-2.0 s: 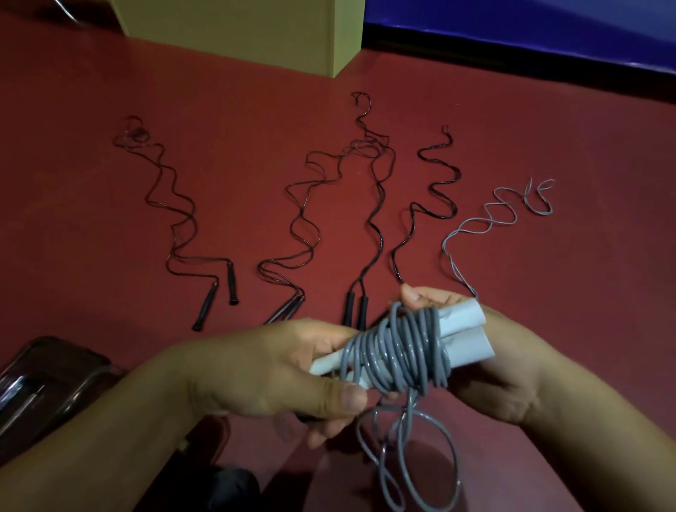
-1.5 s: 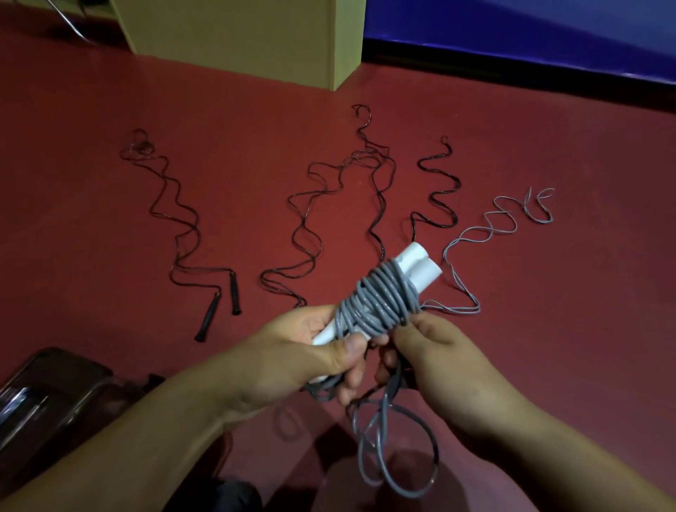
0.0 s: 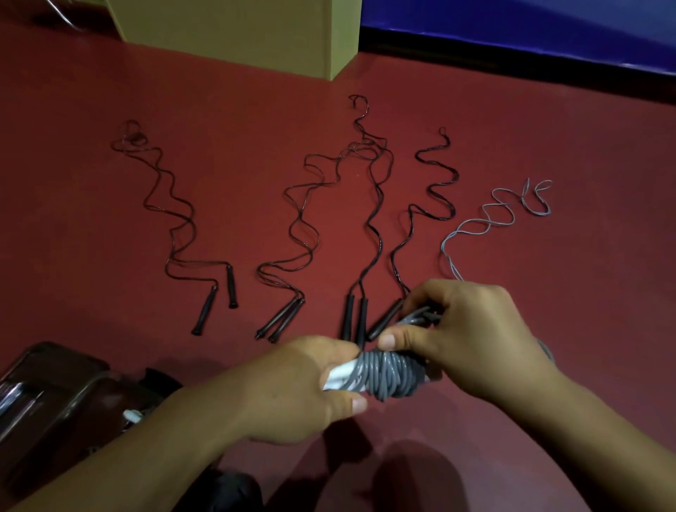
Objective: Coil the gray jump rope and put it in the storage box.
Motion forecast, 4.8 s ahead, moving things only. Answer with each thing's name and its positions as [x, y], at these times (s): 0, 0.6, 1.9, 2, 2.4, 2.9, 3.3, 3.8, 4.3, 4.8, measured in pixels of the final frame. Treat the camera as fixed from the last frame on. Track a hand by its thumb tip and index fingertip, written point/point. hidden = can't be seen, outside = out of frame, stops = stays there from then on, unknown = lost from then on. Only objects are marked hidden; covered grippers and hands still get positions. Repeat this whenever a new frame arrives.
gray jump rope with white handles: [386, 374] [388, 300] [298, 246] [306, 253] [314, 256] [317, 261] [348, 321] [402, 382] [390, 292] [365, 273]
left hand: [367, 396]/[355, 388] [370, 341]/[365, 358] [299, 273]/[294, 290] [306, 281]/[297, 291] [311, 287]/[302, 293] [314, 293]/[300, 293] [337, 347]/[309, 335] [368, 408]/[344, 395] [361, 323]/[367, 335] [340, 301]/[343, 308]
right hand: [376, 339]/[410, 319] [370, 326]/[363, 329] [348, 409]/[367, 377] [350, 379]/[384, 367] [391, 325]/[404, 346] [344, 361]/[352, 374] [362, 323]/[366, 350] [376, 324]/[403, 321] [393, 315]/[379, 318] [358, 336]/[352, 344]

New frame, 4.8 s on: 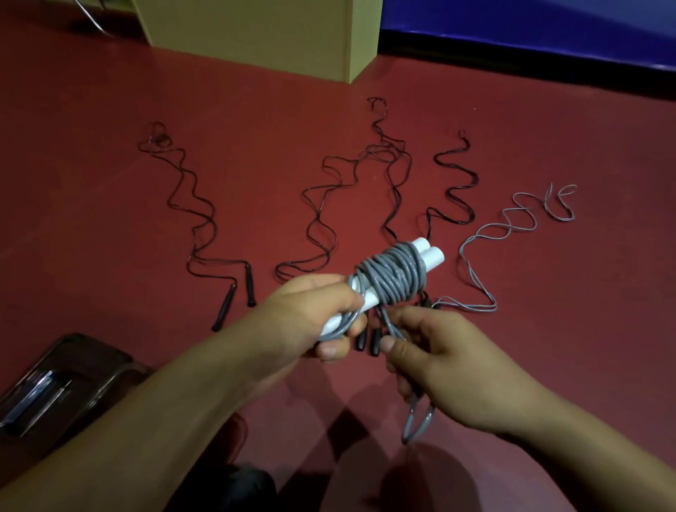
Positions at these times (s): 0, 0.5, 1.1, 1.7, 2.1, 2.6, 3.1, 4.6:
gray jump rope with white handles: [391, 274] [378, 291] [382, 350] [421, 395] [415, 352] [363, 365] [353, 360] [362, 373]
left hand: [366, 302]/[369, 309] [358, 314]/[348, 310] [360, 356]/[356, 349] [385, 389]/[391, 379] [388, 305]/[365, 277] [398, 296]/[389, 314] [380, 286]/[397, 317] [402, 321]/[405, 342]
right hand: [383, 337]/[376, 345] [399, 375]/[396, 380] [409, 324]/[407, 348] [397, 313]/[408, 342] [418, 280]/[418, 311] [384, 313]/[372, 336] [399, 288]/[386, 321] [401, 294]/[409, 302]

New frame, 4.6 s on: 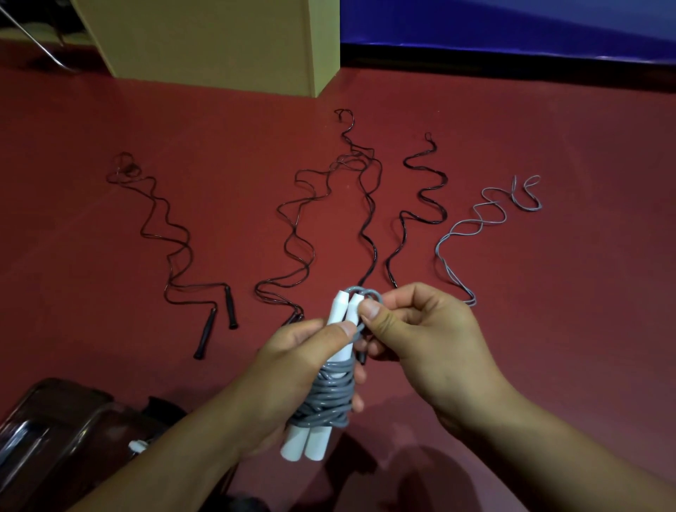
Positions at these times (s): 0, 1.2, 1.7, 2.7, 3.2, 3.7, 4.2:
gray jump rope with white handles: [327, 389] [312, 390] [330, 382] [46, 446] outside [93, 491] [84, 471]
left hand: [359, 333]/[368, 352] [352, 318]/[360, 361] [360, 317]/[357, 350] [107, 351]/[122, 382] [97, 460]/[117, 465] [99, 471]/[115, 467] [204, 366]/[209, 369]
right hand: [360, 305]/[370, 312] [355, 310]/[346, 331] [394, 260]/[403, 283] [123, 314]/[137, 324] [111, 459]/[88, 444] [140, 463]/[132, 464] [239, 357]/[242, 353]

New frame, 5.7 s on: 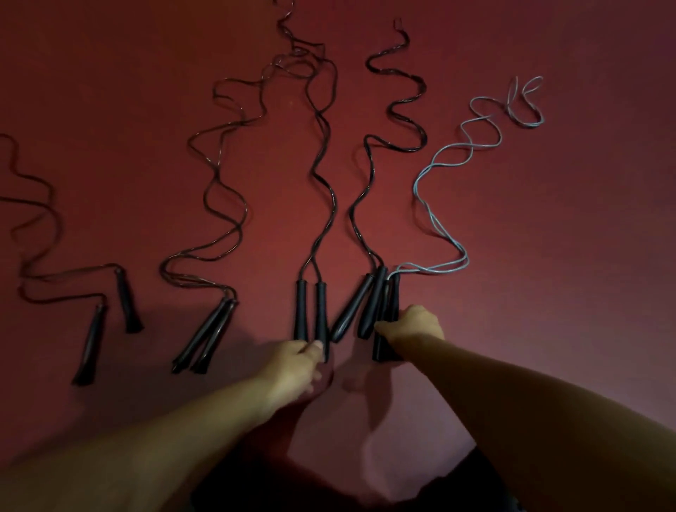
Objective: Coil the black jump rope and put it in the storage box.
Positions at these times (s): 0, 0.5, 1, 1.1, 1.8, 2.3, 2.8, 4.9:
gray jump rope with black handles: [428, 211] [416, 252] [386, 275] [387, 277] [403, 285] [394, 302] [391, 308] [313, 366]
left hand: [318, 339]/[325, 359] [331, 342]/[338, 357] [328, 354]/[332, 369] [326, 361]/[334, 373] [318, 358]/[322, 365] [312, 340]/[333, 347] [299, 325]/[308, 337] [316, 394]/[327, 396]
right hand: [379, 324]/[396, 328] [340, 383]/[335, 394] [322, 387]/[332, 396] [355, 340]/[361, 337] [393, 337]/[384, 370] [335, 380]/[318, 424] [344, 350]/[333, 432] [359, 388]/[379, 410]

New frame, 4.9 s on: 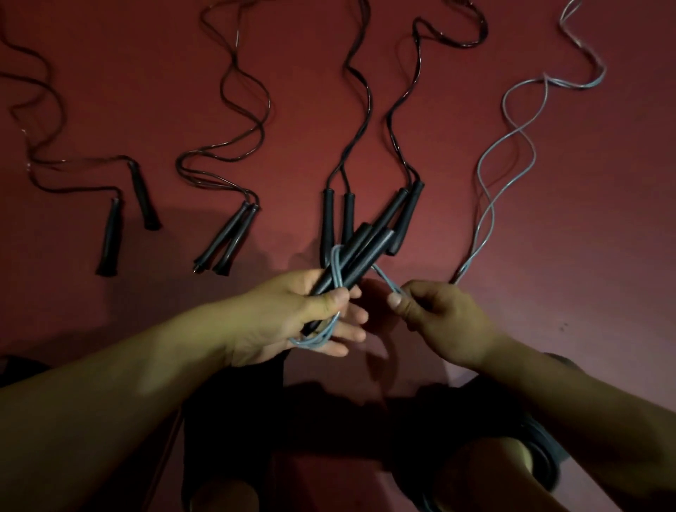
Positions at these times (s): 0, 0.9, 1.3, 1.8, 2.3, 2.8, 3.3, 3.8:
gray jump rope with black handles: [343, 269] [331, 290] [355, 335] [376, 300] [332, 258] [329, 262] [331, 290] [371, 342]
left hand: [349, 293]/[360, 296] [333, 303]/[336, 305] [342, 353]/[337, 353] [370, 330]/[378, 328] [332, 274]/[334, 286] [325, 271]/[326, 291] [333, 304]/[335, 297] [360, 363]/[364, 357]
right hand: [390, 294]/[409, 317] [356, 341]/[355, 336] [364, 293]/[364, 298] [389, 303]/[388, 289] [377, 314]/[375, 323] [361, 322]/[352, 325] [352, 318]/[359, 322] [361, 303]/[380, 273]

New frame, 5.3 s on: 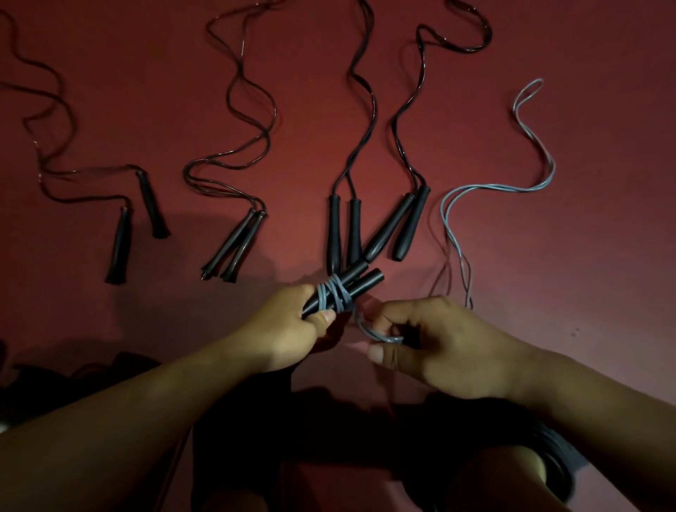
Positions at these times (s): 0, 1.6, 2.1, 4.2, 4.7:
gray jump rope with black handles: [336, 293] [387, 262] [361, 237] [372, 265] [343, 257]
left hand: [332, 306]/[335, 303] [380, 280]/[397, 294] [356, 256]/[370, 270] [360, 288]/[369, 300] [339, 277]/[342, 293]
right hand: [369, 349]/[390, 350] [405, 299]/[410, 298] [381, 323]/[390, 322] [378, 277]/[381, 304] [348, 311]/[348, 310]

